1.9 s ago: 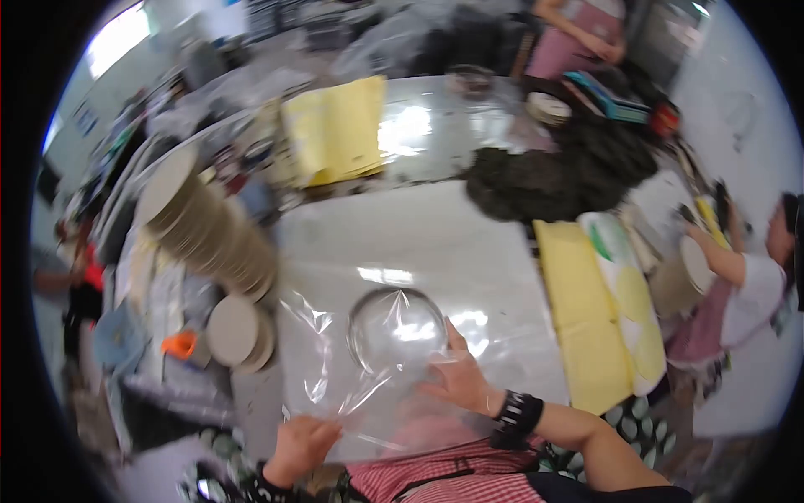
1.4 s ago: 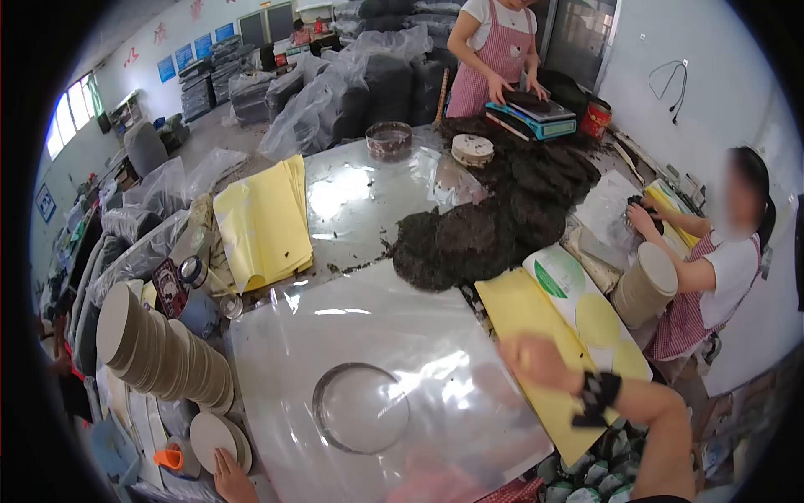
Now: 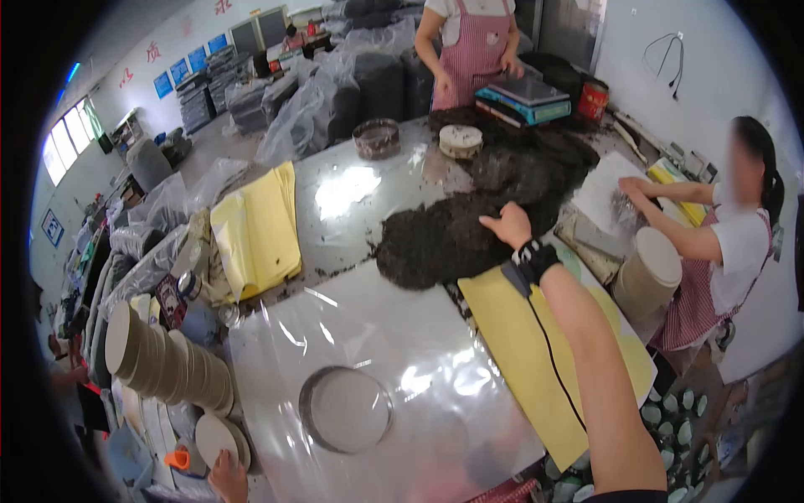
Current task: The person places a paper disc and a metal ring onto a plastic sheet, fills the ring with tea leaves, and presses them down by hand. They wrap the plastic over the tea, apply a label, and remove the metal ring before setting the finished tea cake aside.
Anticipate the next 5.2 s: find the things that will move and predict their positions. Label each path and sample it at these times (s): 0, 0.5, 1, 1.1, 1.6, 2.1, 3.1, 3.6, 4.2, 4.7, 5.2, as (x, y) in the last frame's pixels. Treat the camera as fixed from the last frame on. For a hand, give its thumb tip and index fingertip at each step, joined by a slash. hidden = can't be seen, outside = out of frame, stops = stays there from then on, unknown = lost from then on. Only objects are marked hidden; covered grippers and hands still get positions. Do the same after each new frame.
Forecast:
clear plastic sheet: (371, 396) (371, 396) (371, 396) (371, 396) (371, 396) (371, 396) (371, 396) (370, 412) (375, 409) (345, 413) (358, 405)
round paper disc: (217, 441) (329, 415) (338, 411) (337, 413) hidden hidden hidden hidden hidden hidden hidden
dark round cake of tea leaves: (475, 226) (480, 225) (449, 240) (413, 240) (333, 413) (338, 407) (339, 409) (344, 437) stops
left hand: (235, 467)/(225, 453) (346, 445)/(351, 436) (381, 417)/(371, 382) (379, 412)/(369, 381) (322, 418)/(299, 393) (341, 424)/(319, 383) (252, 384)/(233, 362) (294, 473)/(270, 455) (359, 450)/(346, 445) (362, 462)/(330, 445) (359, 441)/(334, 424)
right hand: (480, 218)/(504, 215) (497, 214)/(501, 229) (487, 220)/(491, 223) (469, 225)/(469, 225) (371, 399)/(372, 364) (360, 435)/(344, 387) (347, 438)/(315, 417) (343, 463)/(314, 436) (500, 371)/(500, 353) (350, 435)/(336, 414) (354, 375)/(341, 363)

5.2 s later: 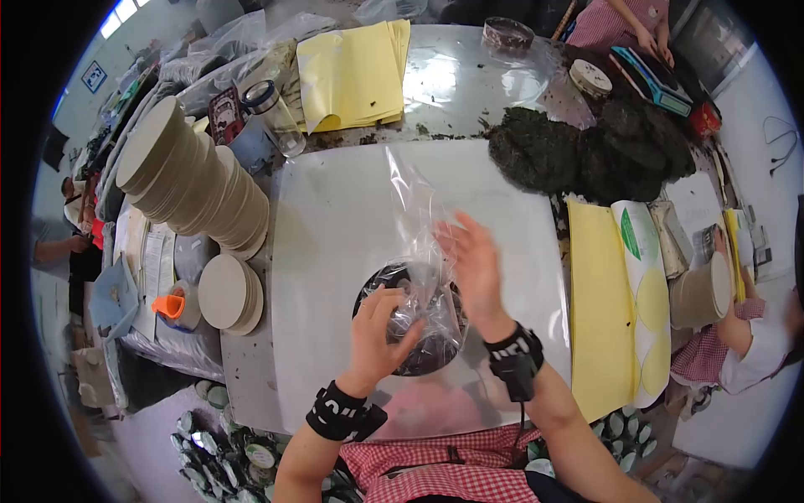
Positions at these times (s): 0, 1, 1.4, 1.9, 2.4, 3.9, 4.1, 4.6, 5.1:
metal ring mold: (410, 318) (410, 318) (410, 318) (410, 318) (410, 318) (410, 318) (410, 318) (410, 318) (403, 301)
clear plastic sheet: (417, 287) (412, 317) (407, 309) (409, 292) stops
round green and white label: (637, 233) (637, 233) (637, 233) (637, 233) (637, 233) (569, 197) (413, 292) (407, 296) (403, 300)
left hand: (423, 330)/(403, 301) (427, 345)/(418, 295) (427, 325)/(423, 281) (426, 318)/(420, 279) (433, 328)/(418, 279) (436, 311)/(428, 267) (438, 325)/(435, 288) (374, 300)/(361, 262) (440, 321)/(419, 266)
right hand: (473, 248)/(454, 230) (425, 347)/(422, 329) (446, 302)/(451, 267) (445, 298)/(450, 271) (528, 252)/(525, 246) (560, 275)/(577, 233) (424, 346)/(434, 275) (390, 306)/(385, 259) (420, 257)/(420, 234)

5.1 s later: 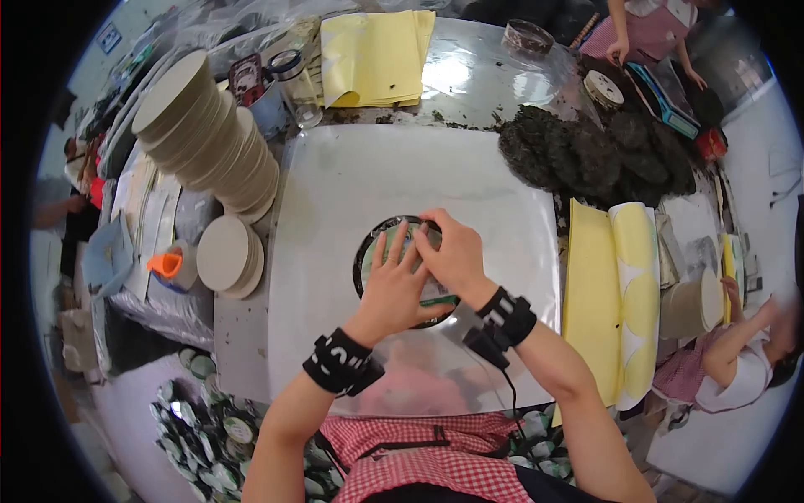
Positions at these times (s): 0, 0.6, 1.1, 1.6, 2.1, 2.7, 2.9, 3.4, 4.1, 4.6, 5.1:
metal ring mold: (408, 273) (463, 364) (433, 319) (358, 417) (397, 284) (339, 408) (424, 263) (414, 269) stops
clear plastic sheet: hidden hidden (402, 275) (402, 275) (420, 274) (415, 269) stops
round paper disc: (224, 253) (224, 253) (224, 253) (224, 253) (224, 253) (224, 253) (224, 253) (224, 248) (226, 250) (295, 219) (425, 265)
dark round cake of tea leaves: hidden hidden hidden hidden hidden hidden hidden (637, 129) (630, 131) (609, 142) (577, 132)
left hand: (442, 297)/(427, 242) (349, 285)/(352, 280) (304, 401)/(301, 395) (303, 386)/(299, 382) (314, 383)/(309, 368) (298, 357)/(297, 354) (325, 387)/(324, 381) (237, 270)/(228, 256) (237, 279)/(233, 265) (276, 274)/(274, 258) (448, 289)/(458, 246)
right hand: (429, 232)/(432, 210) (484, 320)/(479, 304) (467, 340)/(475, 317) (405, 444)/(396, 417) (417, 341)/(436, 325) (390, 417)/(389, 393) (431, 337)/(442, 302) (563, 341)/(563, 330) (634, 135)/(639, 140) (626, 160)/(623, 166) (618, 141)/(609, 133)

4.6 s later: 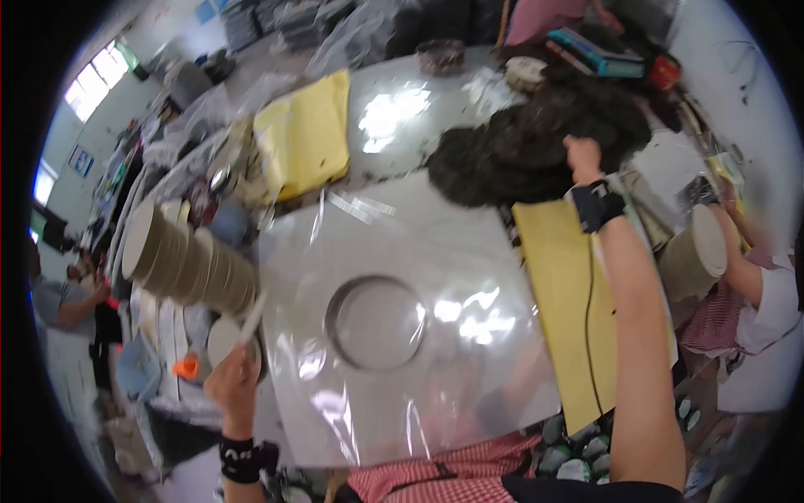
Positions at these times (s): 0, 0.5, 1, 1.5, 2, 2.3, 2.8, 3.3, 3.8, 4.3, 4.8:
clear plastic sheet: (400, 321) (400, 321) (400, 321) (400, 321) (400, 321) (400, 321) (400, 321) (400, 321) (390, 322) (390, 327) (407, 301)
round paper disc: (253, 318) (378, 323) hidden hidden hidden hidden hidden hidden hidden hidden hidden
dark round cake of tea leaves: (534, 130) (477, 142) (362, 324) (354, 323) (367, 322) (371, 324) (363, 329) (368, 332) (373, 331) (379, 344) (379, 344)
left hand: (254, 362)/(248, 351) (410, 336)/(408, 295) (334, 321)/(310, 285) (340, 330)/(330, 293) (351, 344)/(348, 295) (361, 355)/(357, 301) (372, 366)/(366, 356) (294, 295)/(284, 275) (292, 408)/(292, 379) (382, 409)/(347, 361) (371, 367)/(357, 357)
right hand: (563, 137)/(565, 145) (526, 129)/(516, 125) (397, 286)/(399, 271) (394, 285)/(388, 265) (379, 360)/(367, 297) (384, 353)/(363, 292) (392, 352)/(398, 342) (364, 363)/(345, 328) (374, 367)/(344, 329) (370, 370)/(360, 335) (467, 326)/(481, 287)

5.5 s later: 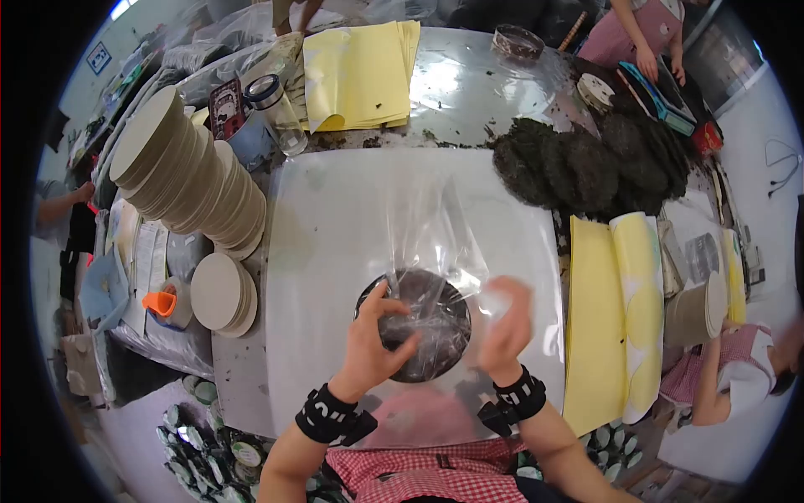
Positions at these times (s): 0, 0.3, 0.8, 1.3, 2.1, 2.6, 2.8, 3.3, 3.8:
clear plastic sheet: (425, 283) (405, 320) (421, 323) stops
round green and white label: hidden hidden hidden hidden (646, 382) (647, 370) (616, 368) (420, 335) (414, 331)
yellow-backed label sheet: (639, 314) (639, 314) (639, 314) (639, 314) (657, 324) (655, 319) (648, 319) stops
left hand: (417, 336)/(387, 279) (415, 357)/(391, 303) (426, 354)/(419, 302) (441, 360)/(434, 302) (434, 355)/(433, 306) (447, 361)/(434, 308) (443, 359)/(428, 304) (440, 360)/(446, 323) (399, 325)/(404, 286)
right hand: (495, 296)/(500, 273) (424, 346)/(411, 302) (422, 374)/(425, 351) (447, 323)/(451, 314) (608, 377)/(622, 368) (658, 389)/(657, 386) (673, 407)/(669, 402) (441, 375)/(462, 321) (391, 353)/(396, 299)

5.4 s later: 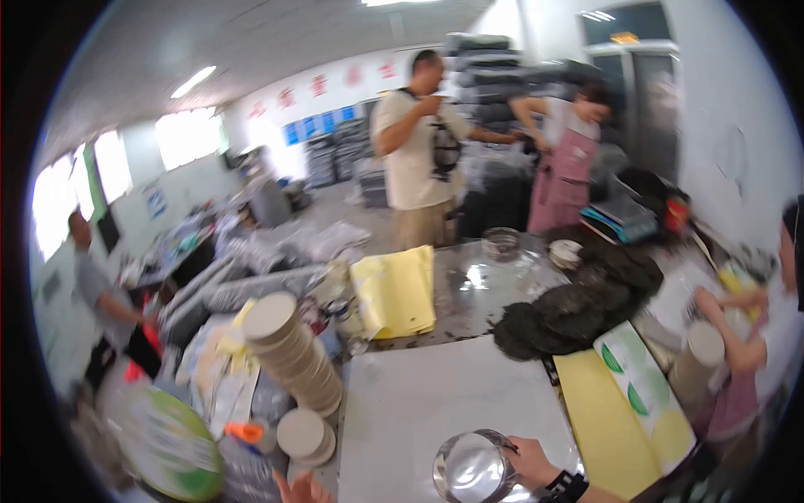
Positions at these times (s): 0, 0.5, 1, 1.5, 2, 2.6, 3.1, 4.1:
metal ring mold: (476, 468) (467, 465) (464, 465) (458, 462) outside (439, 438) stops
left hand: (294, 473)/(305, 471) (285, 470)/(291, 472) (331, 469)/(334, 471) outside (366, 498)/(366, 497) (341, 446)/(338, 431) (331, 443)/(319, 423) (324, 448)/(308, 435)
right hand: (501, 450)/(500, 445) (492, 479)/(502, 444) (487, 492)/(488, 458) (475, 490)/(477, 457) outside outside (533, 468)/(530, 463) (580, 335)/(579, 339)

